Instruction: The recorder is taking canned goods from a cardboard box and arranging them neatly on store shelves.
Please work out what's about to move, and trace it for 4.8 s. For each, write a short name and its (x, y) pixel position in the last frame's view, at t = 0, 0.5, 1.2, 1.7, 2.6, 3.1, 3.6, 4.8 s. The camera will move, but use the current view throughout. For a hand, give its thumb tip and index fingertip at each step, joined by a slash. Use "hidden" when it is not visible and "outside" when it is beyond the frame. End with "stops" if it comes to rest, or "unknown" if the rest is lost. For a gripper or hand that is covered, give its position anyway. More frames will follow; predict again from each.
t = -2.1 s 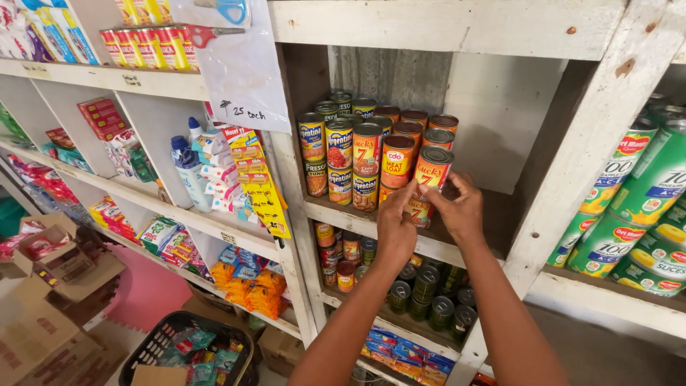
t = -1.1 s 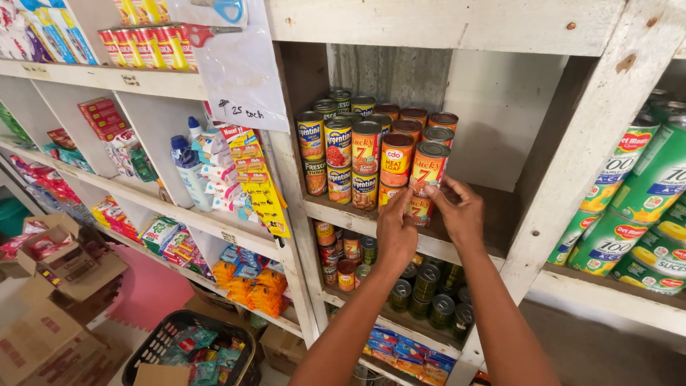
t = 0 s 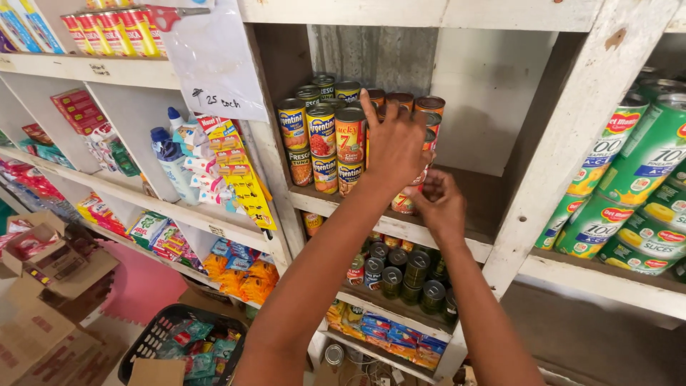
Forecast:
orange Lucky 7 can: (424, 150) (418, 161) stops
right hand: (408, 187)/(422, 171) (391, 198)/(422, 188) (394, 196)/(420, 186) (401, 189)/(422, 174) stops

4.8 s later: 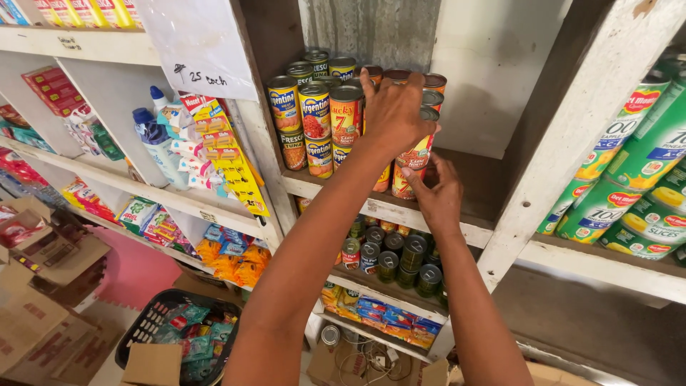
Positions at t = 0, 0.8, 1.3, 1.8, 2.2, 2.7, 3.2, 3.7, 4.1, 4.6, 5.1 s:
orange Lucky 7 can: (418, 145) (419, 143) (418, 141) (417, 140) (417, 140) (421, 129) (413, 140) stops
left hand: (437, 130)/(419, 84) (437, 128)/(417, 82) (437, 128)/(422, 82) (432, 132)/(413, 89) (433, 132)/(418, 80) (439, 138)/(428, 77) (426, 299)/(416, 272) outside outside outside outside
right hand: (404, 169)/(425, 152) (400, 174)/(424, 157) (401, 170)/(424, 155) (400, 169)/(423, 152) (399, 168)/(422, 152) (413, 163)/(435, 144) (440, 258)/(460, 228) outside outside outside outside

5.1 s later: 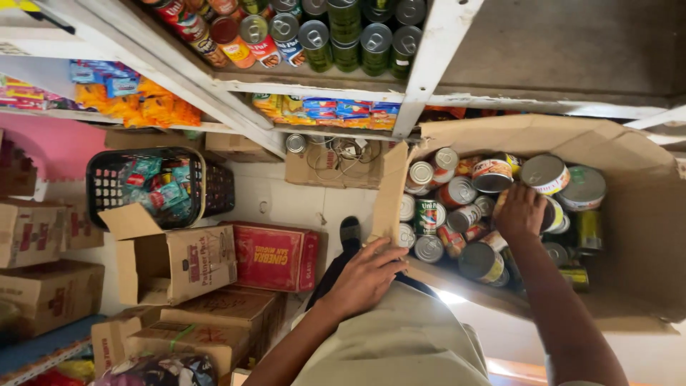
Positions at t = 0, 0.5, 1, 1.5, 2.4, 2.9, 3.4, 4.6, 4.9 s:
orange Lucky 7 can: (497, 204) (490, 204) (483, 203) (414, 178) outside outside outside outside outside
left hand: (390, 279)/(403, 265) (388, 279)/(402, 268) (395, 250)/(403, 238) (411, 213)/(402, 168) outside outside outside outside outside
right hand: (501, 203)/(515, 180) (485, 216)/(495, 203) (501, 204)/(521, 190) (438, 172)/(441, 141) outside outside outside outside outside

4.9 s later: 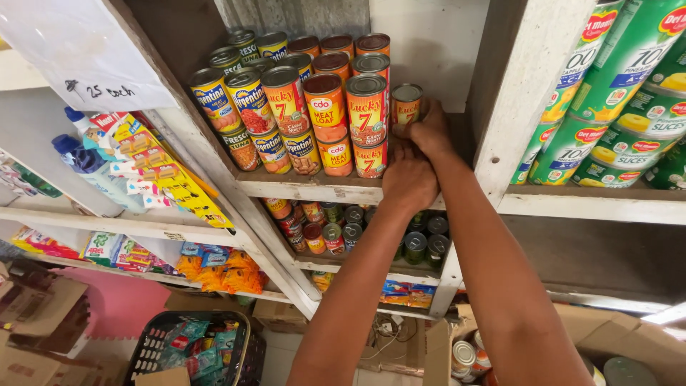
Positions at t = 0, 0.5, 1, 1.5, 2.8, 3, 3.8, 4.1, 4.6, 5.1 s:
orange Lucky 7 can: hidden hidden hidden hidden (501, 319) (501, 319) (501, 319) (494, 316) (504, 323) (506, 364)
short wide tin with silver lid: (517, 349) (517, 349) (517, 349) (515, 342) outside outside stops
left hand: (431, 175)/(420, 155) (449, 214)/(442, 193) (430, 385)/(444, 376) outside outside outside outside outside outside outside/(474, 349)
right hand: (402, 127)/(427, 96) (423, 205)/(436, 171) (586, 362)/(581, 348) (526, 355)/(527, 332) outside outside (496, 332)/(503, 334) (490, 335)/(499, 330) (502, 334)/(525, 317) (529, 365)/(524, 335)

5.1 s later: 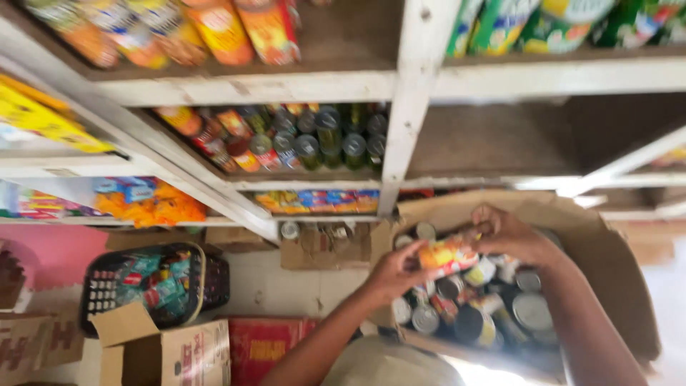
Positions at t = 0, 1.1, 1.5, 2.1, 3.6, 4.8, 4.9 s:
orange Lucky 7 can: (448, 254) (271, 120) (271, 56) (277, 17) outside outside outside
left hand: (432, 275)/(427, 244) (344, 126)/(319, 88) (342, 97)/(305, 44) (326, 102)/(305, 63) (366, 86)/(343, 55) (335, 81)/(340, 49) (329, 67)/(335, 34)
right hand: (475, 250)/(472, 225) (325, 127)/(346, 95) (316, 86)/(344, 64) (321, 53)/(348, 41) (321, 39)/(333, 3) outside outside

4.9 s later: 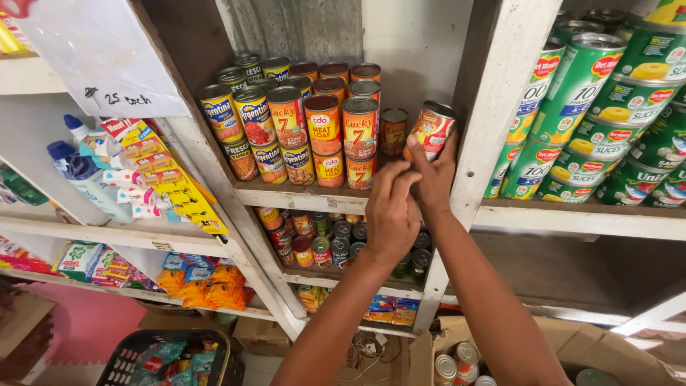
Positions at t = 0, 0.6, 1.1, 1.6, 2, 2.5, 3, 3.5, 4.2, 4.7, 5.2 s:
orange Lucky 7 can: (431, 131) (419, 90) (432, 57) (423, 64) (409, 81) (398, 96) (397, 99) (397, 97) (398, 98) hidden hidden
left hand: (405, 191)/(414, 172) (415, 108)/(400, 65) (416, 93)/(437, 11) (415, 81)/(433, 39) (408, 82)/(419, 51) (391, 94)/(403, 71) (390, 98)/(409, 72) (390, 96)/(408, 75) (386, 94)/(418, 57) (431, 117)/(448, 89) outside/(447, 384)
right hand: (411, 140)/(433, 123) (431, 118)/(451, 80) (413, 84)/(450, 35) (404, 93)/(433, 58) (394, 103)/(411, 84) (390, 124)/(403, 103) (388, 135)/(400, 105) (384, 127)/(397, 106) (394, 132)/(413, 96) (432, 162)/(450, 137) outside

